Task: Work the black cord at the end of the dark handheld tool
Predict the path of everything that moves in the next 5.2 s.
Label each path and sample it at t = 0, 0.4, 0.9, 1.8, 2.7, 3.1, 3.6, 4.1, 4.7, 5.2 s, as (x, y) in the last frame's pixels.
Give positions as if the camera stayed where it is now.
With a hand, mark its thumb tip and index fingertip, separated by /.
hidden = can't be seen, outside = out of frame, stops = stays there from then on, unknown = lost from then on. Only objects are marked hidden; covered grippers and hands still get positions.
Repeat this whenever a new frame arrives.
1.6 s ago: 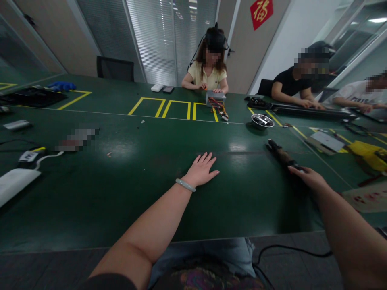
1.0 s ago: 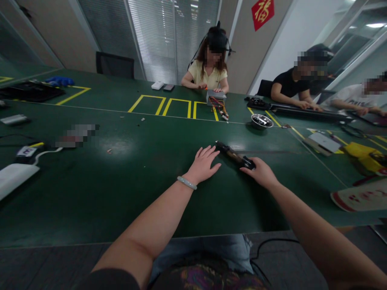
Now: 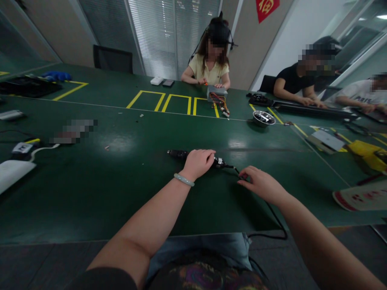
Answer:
left hand: (214, 155)/(217, 153) (221, 162)/(221, 159) (224, 175)/(229, 169) (220, 166)/(222, 162) (222, 166)/(222, 164) (222, 166)/(223, 163) (223, 166)/(222, 164) (222, 166)/(222, 162) (221, 165)/(222, 164) (221, 165)/(222, 165)
right hand: (240, 181)/(241, 177) (249, 194)/(251, 187) (244, 183)/(244, 184) (229, 166)/(230, 168) (227, 168)/(227, 170) stops

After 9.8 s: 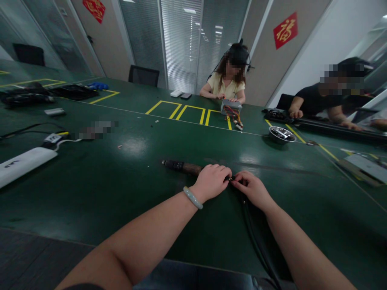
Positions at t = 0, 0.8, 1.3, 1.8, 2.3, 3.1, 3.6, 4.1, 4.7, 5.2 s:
dark electric screwdriver with black cord: (193, 169) (193, 170) (193, 171) (193, 170) (194, 170) (197, 172) (233, 168) (322, 186) (339, 193) (339, 193)
left hand: (229, 180)/(230, 178) (229, 181)/(230, 177) (230, 181)/(230, 179) (230, 181)/(231, 180) (230, 181)/(231, 180) (226, 172)/(238, 159) (225, 169)/(235, 160) (224, 172)/(231, 162) (223, 182)/(226, 167) (225, 185)/(225, 167)
right hand: (234, 182)/(236, 184) (234, 183)/(236, 184) (234, 183)/(235, 184) (233, 183)/(235, 184) (234, 183)/(236, 184) (217, 185)/(216, 170) (246, 181)/(247, 168) (336, 202)/(347, 202) (215, 175)/(213, 158) (197, 182)/(192, 179)

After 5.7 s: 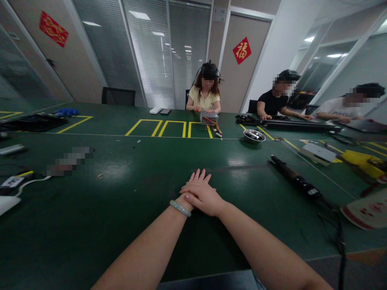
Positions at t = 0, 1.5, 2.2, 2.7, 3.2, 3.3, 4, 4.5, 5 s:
dark electric screwdriver with black cord: (293, 177) (293, 177) (288, 176) (285, 175) (214, 185) (195, 187) (182, 184) (186, 182) (187, 182)
left hand: (213, 192)/(211, 175) (215, 190)/(211, 173) (216, 190)/(211, 174) (216, 189)/(211, 172) (217, 180)/(217, 167) (215, 178)/(216, 167) (216, 181)/(218, 175) (216, 187)/(220, 180) (215, 184)/(218, 180)
right hand: (186, 196)/(180, 193) (230, 166)/(242, 153) unknown

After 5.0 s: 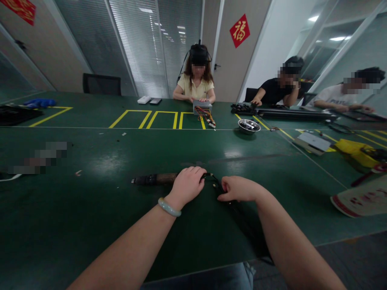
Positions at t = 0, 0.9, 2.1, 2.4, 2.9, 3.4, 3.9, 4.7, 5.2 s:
right hand: (221, 201)/(226, 193) (214, 186)/(216, 187) (213, 176)/(214, 177) (212, 179)/(212, 180) (210, 180)/(209, 180) stops

